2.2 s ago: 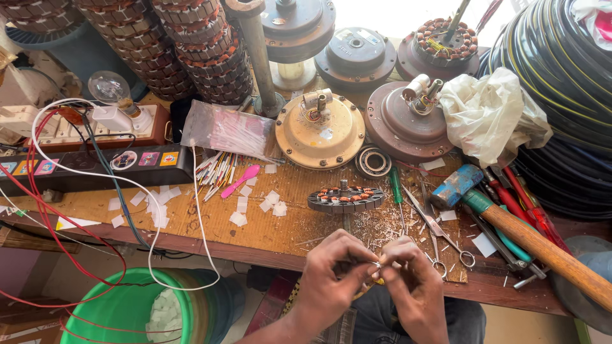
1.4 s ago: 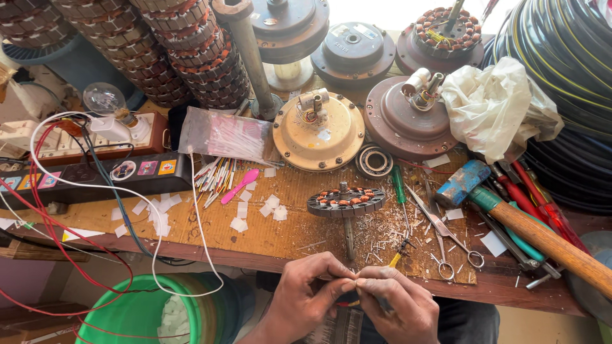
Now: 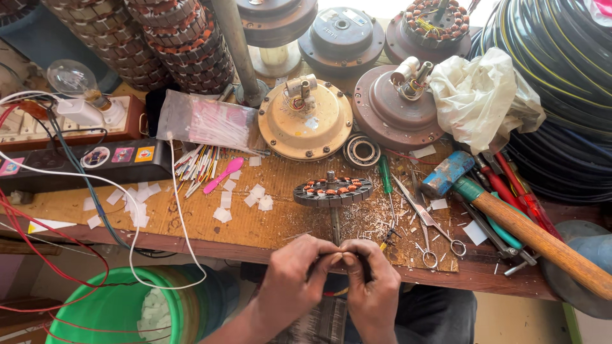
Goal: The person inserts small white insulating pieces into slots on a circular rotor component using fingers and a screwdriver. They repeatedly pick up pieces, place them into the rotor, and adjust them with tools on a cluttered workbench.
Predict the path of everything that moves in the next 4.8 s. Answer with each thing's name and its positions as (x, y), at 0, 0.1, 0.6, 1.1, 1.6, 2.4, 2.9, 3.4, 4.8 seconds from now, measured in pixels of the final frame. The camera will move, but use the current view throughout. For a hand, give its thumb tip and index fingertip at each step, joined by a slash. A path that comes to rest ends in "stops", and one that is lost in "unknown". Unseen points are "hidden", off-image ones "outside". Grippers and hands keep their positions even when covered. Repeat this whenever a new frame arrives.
circular rotor with copper coils and shaft: (333, 191) (333, 191) (333, 191) (333, 191) (330, 187) (320, 189) (323, 194) (328, 189) (341, 190)
small white insulating piece: (341, 253) (343, 258) (342, 298) (356, 282) (365, 232) (330, 214) (330, 222) (330, 219) (353, 194)
left hand: (335, 257)/(331, 252) (332, 260)/(331, 252) (332, 311)/(338, 286) (346, 291)/(351, 261) (330, 199)/(341, 177) (326, 198)/(333, 178) (322, 211)/(334, 173) (324, 201)/(331, 186) (342, 202)/(328, 192)
right hand: (345, 254)/(348, 248) (342, 259)/(346, 252) (350, 294)/(348, 289) (372, 277)/(368, 272) (371, 225)/(375, 224) (338, 212)/(341, 210) (340, 217)/(340, 215) (334, 215)/(339, 212) (359, 196)/(361, 188)

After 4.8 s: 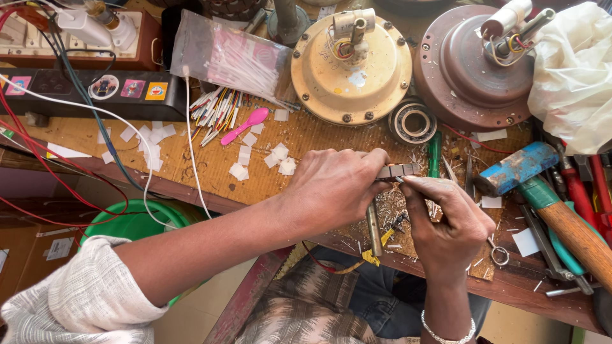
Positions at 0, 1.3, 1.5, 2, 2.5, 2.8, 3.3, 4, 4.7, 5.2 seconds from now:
circular rotor with copper coils and shaft: (387, 173) (389, 178) (390, 177) (389, 181) (379, 191) (360, 188) (354, 184) (357, 177) (356, 173) (360, 179)
left hand: (384, 188)/(369, 171) (367, 190)/(368, 175) (366, 192)/(368, 177) (366, 196)/(368, 182) (358, 193)/(367, 186) (359, 208)/(371, 167) (356, 201)/(354, 169) (360, 208)/(355, 170) (344, 227)/(351, 172) (356, 204)/(359, 167)
right hand: (407, 182)/(414, 175) (404, 202)/(393, 189) (400, 193)/(395, 188) (397, 190)/(390, 191) (380, 195)/(420, 185) (373, 202)/(377, 162) (359, 202)/(371, 162) (369, 191)/(378, 171) (374, 203)/(367, 165) (368, 205)/(378, 161)

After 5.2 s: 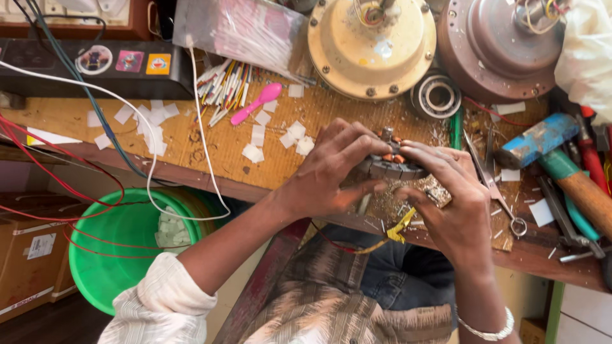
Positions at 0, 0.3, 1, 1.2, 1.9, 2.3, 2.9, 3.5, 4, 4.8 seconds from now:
circular rotor with copper coils and shaft: (390, 162) (392, 160) (387, 158) (387, 157) (381, 155) (384, 155) (382, 165) (381, 167) (384, 159) (385, 148)
left hand: (383, 188)/(388, 150) (388, 183)/(392, 147) (385, 182)/(384, 148) (383, 177)/(384, 148) (375, 177)/(374, 150) (382, 182)/(386, 146) (366, 173)/(389, 154) (373, 181)/(387, 160) (369, 179)/(384, 155) (387, 188)/(409, 147)
right hand: (394, 188)/(407, 143) (390, 177)/(408, 146) (398, 172)/(408, 143) (395, 171)/(403, 148) (389, 172)/(399, 151) (401, 178)/(399, 142) (401, 178)/(405, 139) (385, 178)/(402, 154) (421, 201)/(417, 189) (409, 189)/(402, 175)

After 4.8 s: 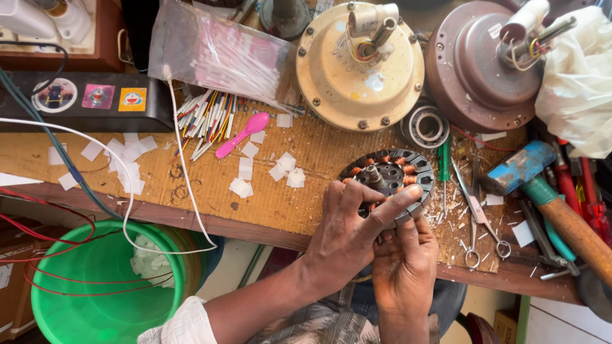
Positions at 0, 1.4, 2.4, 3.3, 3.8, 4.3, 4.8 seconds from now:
circular rotor with copper coils and shaft: (386, 183) (381, 173) (383, 202) (421, 196) (415, 188) stops
small white insulating piece: hidden (526, 315) hidden (390, 268) (392, 271) (395, 274) (390, 284)
left hand: (391, 227)/(415, 195) (374, 189)/(380, 165) (368, 217)/(398, 198) (410, 226)/(444, 191) (416, 310)/(426, 280) (398, 295)/(403, 289) (390, 289)/(388, 279)
right hand: (413, 223)/(404, 207) (531, 320)/(530, 316) (409, 269)/(408, 266) (395, 268)/(402, 259) (394, 255)/(407, 244) (391, 262)/(396, 256) (385, 285)/(396, 284)

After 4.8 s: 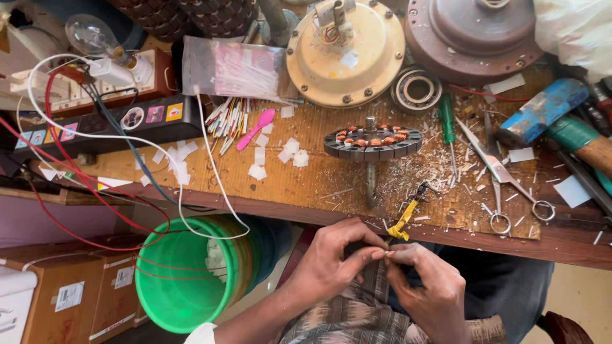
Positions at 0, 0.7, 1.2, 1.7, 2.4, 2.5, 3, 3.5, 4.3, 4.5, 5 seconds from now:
small white insulating piece: (387, 253) (383, 246) (389, 236) (384, 239) (399, 237) (399, 234) (423, 242) (394, 235) (393, 259) (396, 256) (395, 250)
left hand: (382, 254)/(381, 246) (374, 247)/(372, 242) (382, 232)/(387, 224) (374, 242)/(376, 235) (401, 241)/(402, 228) (393, 235)/(396, 228) (406, 248)/(413, 237) (384, 245)/(387, 235) (380, 264)/(380, 256) (383, 269)/(381, 260) (389, 265)/(380, 260)
right hand: (388, 259)/(396, 255) (387, 246)/(394, 237) (388, 241)/(397, 229) (390, 238)/(396, 232) (413, 235)/(415, 231) (400, 246)/(411, 232) (421, 238)/(435, 224) (397, 237)/(408, 231) (390, 258)/(404, 258) (399, 253)/(412, 251) (404, 254)/(403, 240)

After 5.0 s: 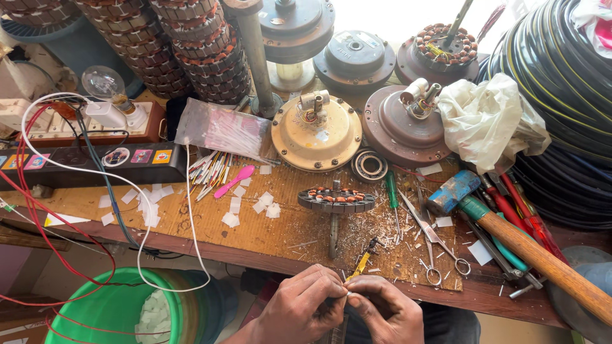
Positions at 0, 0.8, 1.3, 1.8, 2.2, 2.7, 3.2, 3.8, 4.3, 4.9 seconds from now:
circular rotor with copper coils and shaft: (336, 201) (336, 201) (336, 201) (336, 201) (336, 201) (346, 201) (347, 203) (342, 214) (344, 211) (330, 202)
small white insulating piece: (347, 291) (349, 305) (350, 315) (399, 292) (433, 275) (444, 278) (365, 244) (344, 231) (343, 239) (329, 221)
left hand: (344, 300)/(338, 294) (344, 292)/(340, 279) (335, 319)/(345, 300) (344, 302)/(353, 271) (330, 232)/(343, 198) (339, 230)/(359, 198) (343, 209)/(348, 191) (343, 222)/(348, 198) (339, 219)/(346, 201) (315, 216)/(318, 199)
right hand: (354, 300)/(353, 287) (344, 292)/(351, 286) (357, 318)/(359, 313) (365, 303)/(361, 301) (421, 276)/(420, 275) (447, 280)/(449, 285) (370, 242)/(375, 241) (347, 229)/(354, 229) (346, 233)/(355, 233) (337, 224)/(339, 221)

